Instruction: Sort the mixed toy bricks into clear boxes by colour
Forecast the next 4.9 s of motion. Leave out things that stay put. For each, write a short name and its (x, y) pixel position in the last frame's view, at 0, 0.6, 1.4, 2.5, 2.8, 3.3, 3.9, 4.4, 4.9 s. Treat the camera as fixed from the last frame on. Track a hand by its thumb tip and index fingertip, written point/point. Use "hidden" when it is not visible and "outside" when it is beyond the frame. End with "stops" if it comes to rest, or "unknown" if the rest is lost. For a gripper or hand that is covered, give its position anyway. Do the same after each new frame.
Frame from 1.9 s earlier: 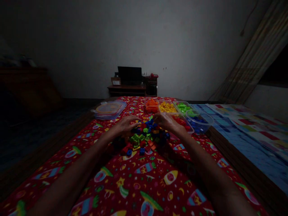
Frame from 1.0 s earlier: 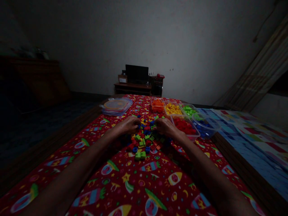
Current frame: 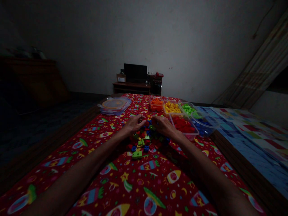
left hand: (146, 122)/(145, 121) (150, 120)/(146, 127) (165, 168)/(173, 161) (146, 121)/(147, 122) (146, 121)/(150, 116) (148, 124)/(151, 123) (148, 126)/(150, 125) (147, 127)/(150, 126) (149, 125)/(151, 118)
right hand: (154, 124)/(152, 124) (151, 123)/(150, 123) (165, 113)/(165, 116) (159, 138)/(157, 136) (160, 140)/(158, 138) (159, 132)/(158, 132) (155, 138)/(152, 136) (153, 141)/(152, 137) (156, 129)/(153, 123)

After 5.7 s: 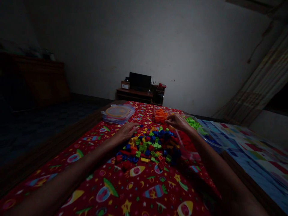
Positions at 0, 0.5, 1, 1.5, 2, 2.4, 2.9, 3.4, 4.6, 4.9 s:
left hand: (139, 127)/(140, 127) (135, 126)/(137, 127) (129, 138)/(132, 131) (141, 157)/(139, 135) (160, 141)/(158, 126) (146, 130)/(146, 128) (143, 144)/(145, 142) (150, 134)/(152, 129) (153, 137)/(158, 134) (153, 139)/(158, 141)
right hand: (166, 121)/(168, 125) (162, 107)/(163, 110) (156, 127)/(155, 129) (149, 138)/(148, 134) (163, 131)/(157, 126) (157, 136)/(150, 132) (167, 124)/(166, 126) (161, 139)/(159, 136) (195, 121)/(196, 116) (207, 130)/(207, 128)

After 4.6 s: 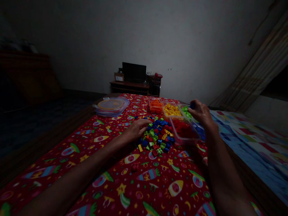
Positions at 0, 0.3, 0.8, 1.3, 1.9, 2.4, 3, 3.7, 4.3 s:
left hand: (147, 127)/(152, 124) (147, 129)/(152, 130) (143, 126)/(147, 122) (138, 122)/(142, 117) (129, 134)/(131, 131) (134, 129)/(134, 128) (145, 122)/(144, 118) (138, 116)/(138, 113) (136, 126)/(138, 124)
right hand: (189, 109)/(189, 104) (201, 117)/(201, 115) (165, 122)/(163, 124) (160, 123)/(160, 125) (160, 125)/(158, 127) (158, 126)/(157, 128) (151, 127)/(149, 122) (190, 112)/(190, 113) (169, 117)/(168, 120)

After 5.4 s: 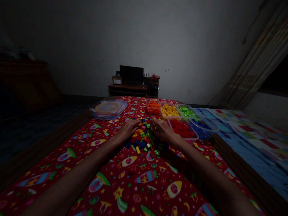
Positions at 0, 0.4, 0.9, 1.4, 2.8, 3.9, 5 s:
small yellow brick: hidden (151, 126) (165, 109) hidden hidden hidden hidden
left hand: (139, 126)/(142, 122) (148, 126)/(147, 128) (143, 125)/(144, 125) (144, 129)/(144, 129) (149, 132)/(147, 134) (149, 132)/(149, 133) (155, 156)/(166, 148)
right hand: (153, 127)/(151, 127) (150, 129)/(146, 122) (164, 112)/(162, 107) (162, 112)/(162, 115) (155, 126)/(152, 126) (155, 121)/(158, 126) (177, 109)/(175, 111)

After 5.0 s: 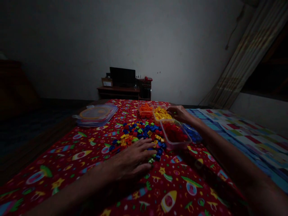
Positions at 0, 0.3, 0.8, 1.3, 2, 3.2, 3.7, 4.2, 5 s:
lime green brick piece: hidden hidden hidden hidden hidden (130, 132) (129, 130) (134, 130) (178, 102)
left hand: (147, 167)/(159, 157) (129, 187)/(146, 181) (131, 131)/(134, 124) (138, 137)/(141, 134) (136, 137)/(139, 136) (132, 129)/(131, 135) (130, 128)/(129, 133) (132, 128)/(132, 129) (124, 126)/(124, 126)
right hand: (169, 113)/(167, 115) (153, 134)/(150, 130) (141, 129)/(143, 129) (143, 127)/(141, 126) (146, 123)/(147, 125) (146, 128)/(143, 128) (145, 123)/(142, 121) unknown

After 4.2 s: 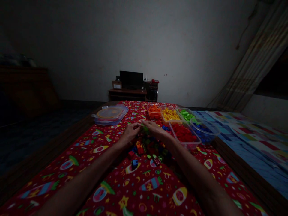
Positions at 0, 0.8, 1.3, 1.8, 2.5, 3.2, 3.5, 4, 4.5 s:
lime green brick piece: (145, 128) (186, 103) hidden hidden hidden hidden hidden hidden hidden
left hand: (144, 126)/(144, 128) (137, 124)/(136, 125) (133, 126)/(134, 127) (129, 125)/(131, 122) (134, 129)/(136, 125) (134, 130)/(136, 129) (136, 131)/(138, 130) (134, 130)/(135, 130) (136, 125)/(135, 128)

